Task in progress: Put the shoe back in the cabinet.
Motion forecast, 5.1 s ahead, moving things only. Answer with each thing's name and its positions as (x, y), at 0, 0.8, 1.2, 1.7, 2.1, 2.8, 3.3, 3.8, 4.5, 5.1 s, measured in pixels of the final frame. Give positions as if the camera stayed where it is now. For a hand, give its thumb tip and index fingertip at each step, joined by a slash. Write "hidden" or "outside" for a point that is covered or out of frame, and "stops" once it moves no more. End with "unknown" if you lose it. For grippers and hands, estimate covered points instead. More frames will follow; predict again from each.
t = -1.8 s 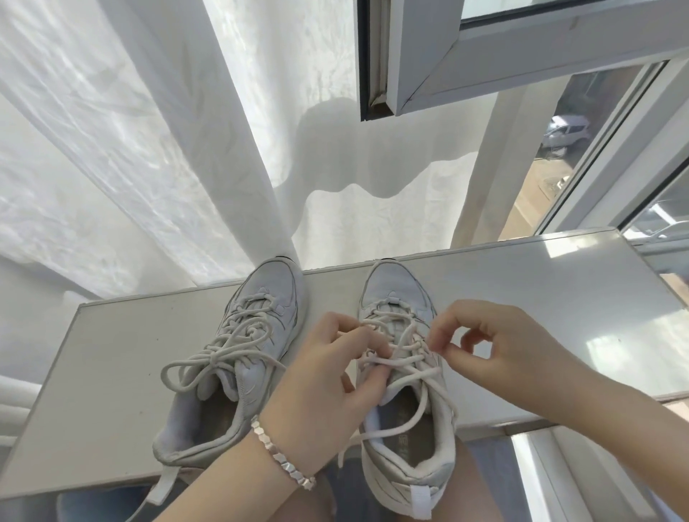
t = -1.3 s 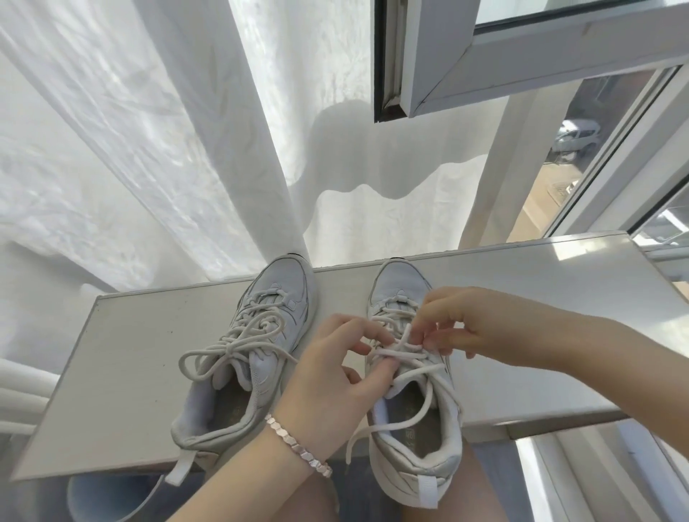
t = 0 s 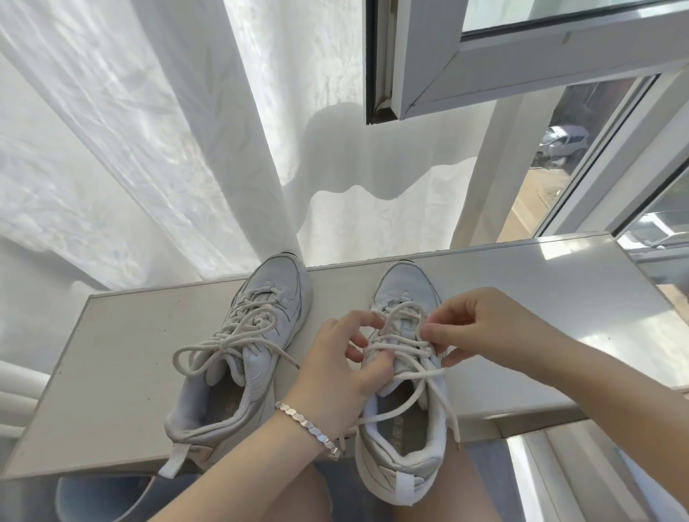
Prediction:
white lace-up sneaker: (405, 371) (414, 367) (412, 366) (409, 361) (404, 361) (393, 354) (386, 347) (376, 350) stops
left hand: (397, 353)/(396, 333) (401, 346)/(393, 332) (386, 339)/(386, 332) (391, 340)/(385, 338) (384, 334)/(381, 322) (383, 292)/(395, 310) (371, 273)/(378, 295) (341, 288)/(341, 280) (360, 330)/(359, 302) (362, 331)/(355, 281)
right hand: (411, 331)/(413, 338) (428, 326)/(426, 328) (431, 285)/(441, 307) (439, 302)/(439, 306) (432, 298)/(438, 310) (395, 354)/(416, 332) (400, 352)/(413, 331) (381, 302)/(385, 315) (377, 287)/(385, 294) (389, 308)/(400, 321)

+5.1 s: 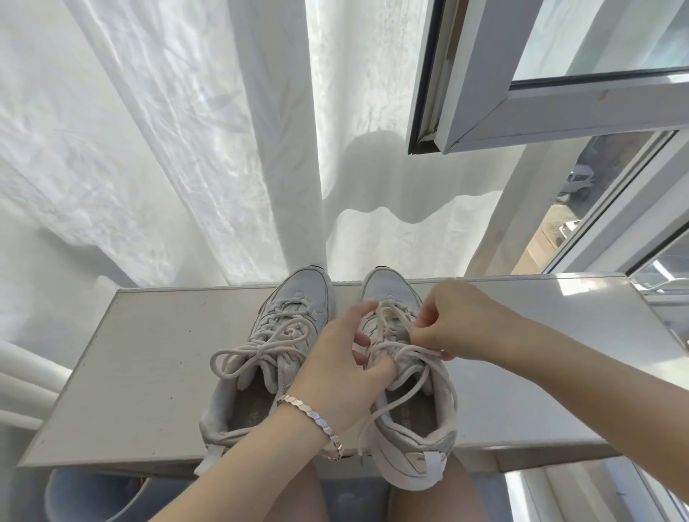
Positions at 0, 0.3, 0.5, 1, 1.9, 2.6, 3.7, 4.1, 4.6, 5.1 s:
white lace-up sneaker: (405, 366) (407, 367) (408, 365) (410, 365) (405, 368) (414, 373) stops
left hand: (392, 349)/(389, 300) (393, 346)/(381, 309) (399, 346)/(384, 318) (400, 353)/(389, 334) (402, 357)/(388, 348) (401, 350)/(408, 341) (450, 335)/(448, 339) (413, 334)/(383, 360) (406, 360)/(398, 325) (406, 359)/(389, 328)
right hand: (417, 328)/(426, 342) (419, 333)/(409, 319) (429, 322)/(415, 319) (437, 321)/(433, 317) (383, 339)/(398, 353) (430, 389)/(420, 393) (422, 380)/(432, 367) (422, 368)/(428, 365) (432, 348)/(443, 359) (472, 334)/(499, 370)

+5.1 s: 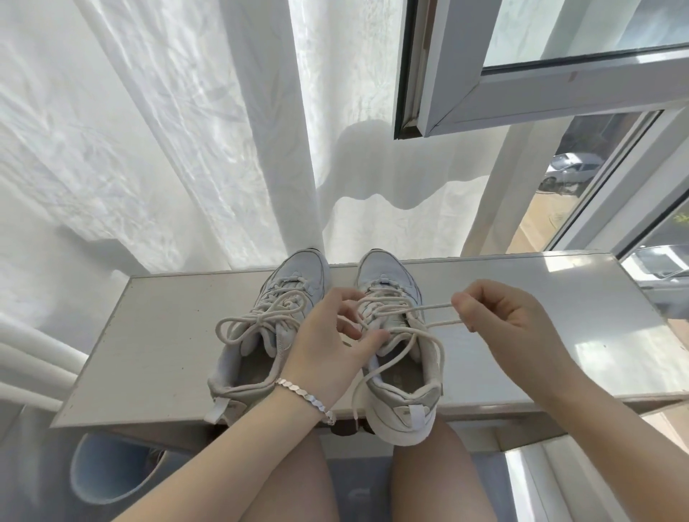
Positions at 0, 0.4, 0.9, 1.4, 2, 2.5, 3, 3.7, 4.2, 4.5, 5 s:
left hand: (392, 325)/(375, 297) (384, 326)/(362, 306) (388, 323)/(382, 303) (421, 347)/(395, 346) (387, 402)/(377, 364) (323, 270)/(316, 298) (400, 331)/(380, 315) (420, 274)/(430, 300) (365, 210)/(377, 254) (419, 187)/(438, 206) (423, 257)/(434, 288)
right hand: (446, 296)/(471, 328) (393, 330)/(397, 330) (455, 348)/(435, 376) (446, 301)/(452, 338) (414, 340)/(429, 341) (424, 337)/(440, 349) (420, 339)/(433, 352) (404, 312)/(410, 324) (467, 224)/(450, 241) (396, 272)/(385, 275) (427, 222)/(422, 242)

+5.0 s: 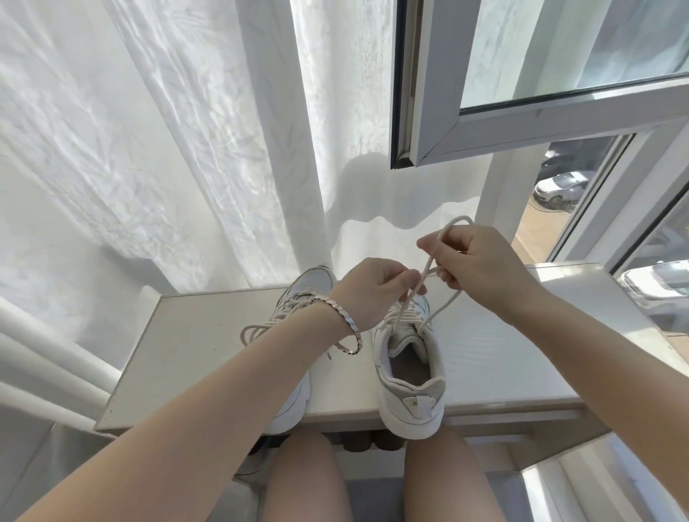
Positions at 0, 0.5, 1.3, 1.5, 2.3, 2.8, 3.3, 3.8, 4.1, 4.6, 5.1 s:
left hand: (417, 266)/(427, 292) (405, 242)/(401, 269) (405, 311)/(399, 309) (411, 315)/(406, 321) (388, 265)/(381, 277) (291, 272)/(281, 282) (389, 304)/(382, 299) (382, 302)/(375, 320) (397, 295)/(377, 316) (403, 285)/(410, 280) (417, 309)/(403, 319)
right hand: (418, 236)/(416, 254) (420, 274)/(401, 261) (411, 337)/(416, 339) (411, 336)/(417, 339) (427, 299)/(414, 285) (527, 277)/(541, 287) (420, 327)/(432, 331) (450, 284)/(457, 309) (417, 282)/(404, 299) (404, 286)/(397, 313) (406, 290)/(417, 280)

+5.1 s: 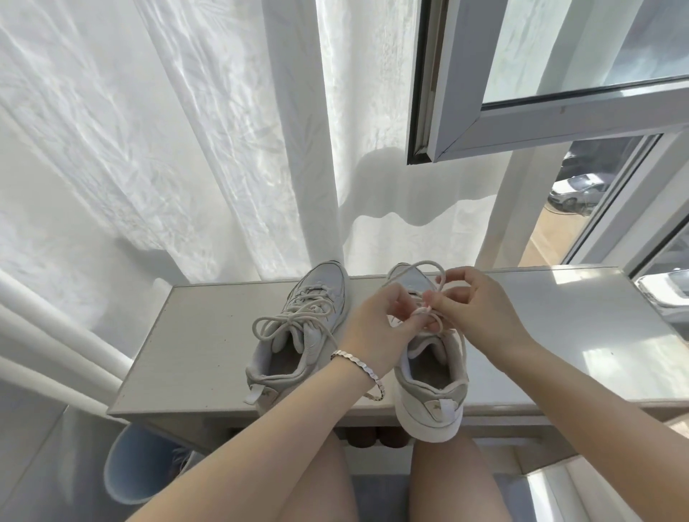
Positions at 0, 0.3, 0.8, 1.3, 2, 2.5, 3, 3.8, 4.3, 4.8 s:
white lace-up sneaker: (424, 347) (435, 350) (438, 349) (438, 349) (433, 348) (428, 348) (435, 349) (431, 346) (434, 348) (423, 347)
left hand: (430, 308)/(417, 317) (430, 312)/(419, 317) (428, 318)/(421, 321) (429, 311)/(420, 317) (389, 308)/(379, 331) (369, 314)/(367, 345) (405, 288)/(414, 308) (432, 346)/(415, 335) (422, 340)/(417, 342) (410, 297)/(407, 304)
right hand: (420, 288)/(431, 278) (424, 308)/(417, 311) (438, 332)/(425, 327) (437, 324)/(429, 325) (478, 328)/(481, 339) (474, 332)/(487, 344) (441, 333)/(446, 349) (428, 315)/(420, 307) (442, 284)/(446, 308) (450, 290)/(457, 308)

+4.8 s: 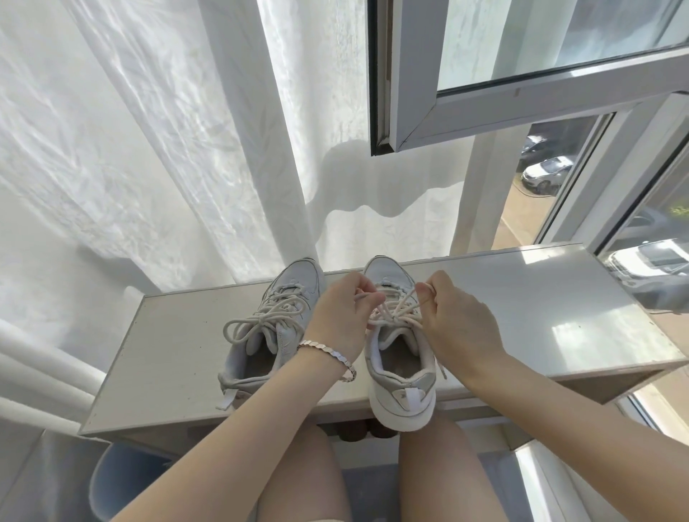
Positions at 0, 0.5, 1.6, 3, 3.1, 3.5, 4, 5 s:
white lace-up sneaker: (271, 328) (271, 328) (275, 342) outside outside outside (510, 462) (499, 388)
white lace-up sneaker: (396, 336) (394, 334) (392, 337) outside outside outside (566, 429) (541, 383)
left hand: (381, 287)/(377, 294) (368, 286)/(368, 296) (255, 356)/(247, 342) outside outside outside (443, 455)/(464, 456) (503, 412)/(474, 378)
right hand: (420, 277)/(428, 294) (403, 282)/(425, 311) (366, 366)/(393, 366) outside outside outside (535, 516)/(567, 502) (541, 399)/(557, 379)

